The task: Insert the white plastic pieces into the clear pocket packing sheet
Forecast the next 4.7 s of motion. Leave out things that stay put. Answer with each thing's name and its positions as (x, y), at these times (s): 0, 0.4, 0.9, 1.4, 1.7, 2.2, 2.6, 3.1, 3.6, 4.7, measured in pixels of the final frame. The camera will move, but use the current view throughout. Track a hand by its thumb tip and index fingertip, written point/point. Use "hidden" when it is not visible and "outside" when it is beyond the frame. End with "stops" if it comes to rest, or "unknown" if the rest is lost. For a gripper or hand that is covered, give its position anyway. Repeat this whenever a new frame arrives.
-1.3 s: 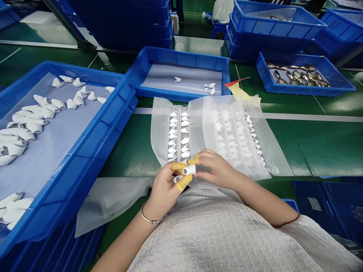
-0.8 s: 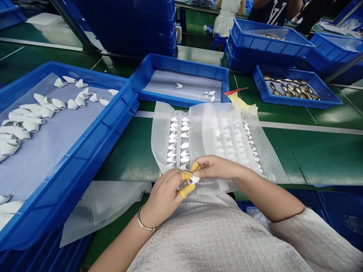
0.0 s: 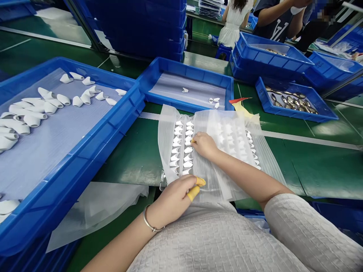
white plastic piece: hidden hidden hidden (187, 182) (195, 175) (197, 177) (199, 179) (196, 174) stops
left hand: (198, 187)/(204, 187) (205, 191)/(200, 192) (206, 186)/(202, 187) (188, 163)/(194, 159) (203, 182)/(198, 170) (199, 185)/(193, 180) (199, 186)/(197, 179) (198, 182)/(193, 170) (188, 172)/(193, 175) (196, 182)/(192, 178)
right hand: (192, 143)/(193, 146) (201, 130)/(200, 129) (199, 129)/(198, 128) (192, 182)/(193, 191) (201, 177)/(201, 180) (192, 181)/(202, 177) (203, 165)/(206, 175) (203, 175)/(203, 177) (201, 178)/(202, 184) (203, 178)/(202, 178)

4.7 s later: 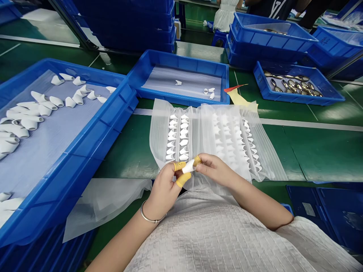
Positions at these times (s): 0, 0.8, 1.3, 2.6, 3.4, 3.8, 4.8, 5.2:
right hand: (192, 168)/(193, 169) (196, 154)/(199, 163) (191, 169)/(192, 169) (192, 169)/(193, 171) (193, 170)/(195, 172) (199, 162)/(197, 164) (194, 176)/(190, 164) (193, 165)/(198, 174)

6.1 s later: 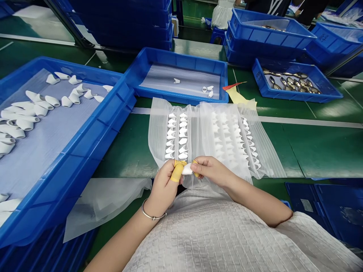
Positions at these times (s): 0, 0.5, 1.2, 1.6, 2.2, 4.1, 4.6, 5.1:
white plastic piece: (188, 169) (188, 165) (190, 165) (189, 165) (190, 170) (196, 176) stops
left hand: (181, 166)/(182, 174) (181, 164)/(184, 169) (188, 170)/(187, 164) (188, 171)/(187, 167) (188, 174)/(187, 174) (4, 193)/outside (28, 195)/(13, 193) outside
right hand: (188, 166)/(195, 173) (189, 170)/(190, 166) (195, 159)/(195, 166) (193, 170)/(189, 163) (194, 174)/(187, 169) unknown

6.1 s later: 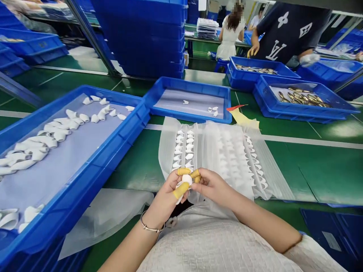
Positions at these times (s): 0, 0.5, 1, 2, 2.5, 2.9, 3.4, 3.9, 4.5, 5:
white plastic piece: (187, 180) (193, 181) (198, 184) (194, 179) (195, 181) (199, 180) (195, 186) (196, 186) (195, 182) (195, 186)
white plastic piece: (179, 199) (181, 193) (181, 192) (181, 190) (181, 192) (184, 192) (187, 192) stops
left hand: (188, 181)/(189, 173) (192, 189)/(192, 176) (198, 191)/(195, 187) (192, 184)/(191, 180) (192, 185)/(190, 182) (194, 188)/(191, 183) (198, 192)/(194, 185) (200, 194)/(195, 189) (199, 192)/(194, 184) (202, 194)/(196, 188)
right hand: (189, 187)/(190, 182) (196, 182)/(200, 183) (197, 170)/(204, 182) (198, 181)/(197, 174) (197, 190)/(194, 172) (194, 184)/(202, 182) (203, 167)/(207, 178) (200, 169)/(203, 177) (189, 192)/(200, 184) (202, 168)/(204, 175)

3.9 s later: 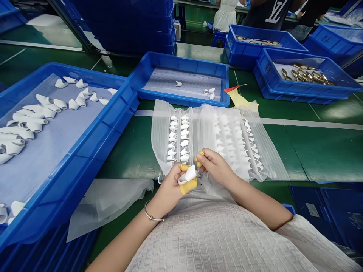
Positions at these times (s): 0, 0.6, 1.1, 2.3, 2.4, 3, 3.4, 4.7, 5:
left hand: (196, 181)/(190, 176) (194, 178)/(189, 171) (197, 180)/(191, 175) (197, 179)/(189, 176) (199, 179)/(192, 176) (195, 174)/(194, 163) (193, 173)/(190, 168) (189, 174)/(187, 171) (191, 175)/(189, 172)
right hand: (194, 156)/(198, 163) (184, 179)/(196, 171) (196, 154)/(199, 162) (195, 173)/(198, 175) (197, 169)/(200, 171) (197, 162)/(197, 167) (195, 171)/(194, 168) (193, 176)/(192, 167) (196, 163)/(199, 173)

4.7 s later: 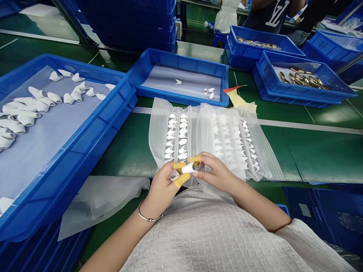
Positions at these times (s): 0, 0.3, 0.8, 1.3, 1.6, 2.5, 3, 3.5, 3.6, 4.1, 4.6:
white plastic piece: (189, 168) (191, 169) (188, 167) (191, 170) (190, 170) (195, 151) (195, 163) hidden hidden hidden hidden
white plastic piece: (174, 178) (174, 177) (174, 177) (177, 179) (176, 179) (165, 169) (172, 175) (179, 181) (184, 172) (191, 167) (190, 170)
left hand: (187, 172)/(184, 169) (189, 174)/(187, 171) (187, 172)/(184, 169) (189, 174)/(187, 171) (189, 174)/(188, 169) (175, 163)/(174, 156) (172, 159)/(176, 156) (177, 162)/(184, 155) (184, 166)/(185, 155) (192, 176)/(188, 170) (192, 176)/(189, 169)
right hand: (191, 175)/(189, 165) (194, 162)/(197, 172) (193, 171)/(190, 162) (194, 171)/(194, 170) (192, 177)/(191, 169) (198, 153)/(201, 157) (199, 163)/(204, 170) (184, 177)/(191, 182) (185, 171)/(192, 177) (185, 170)/(195, 169) (193, 160)/(196, 167)

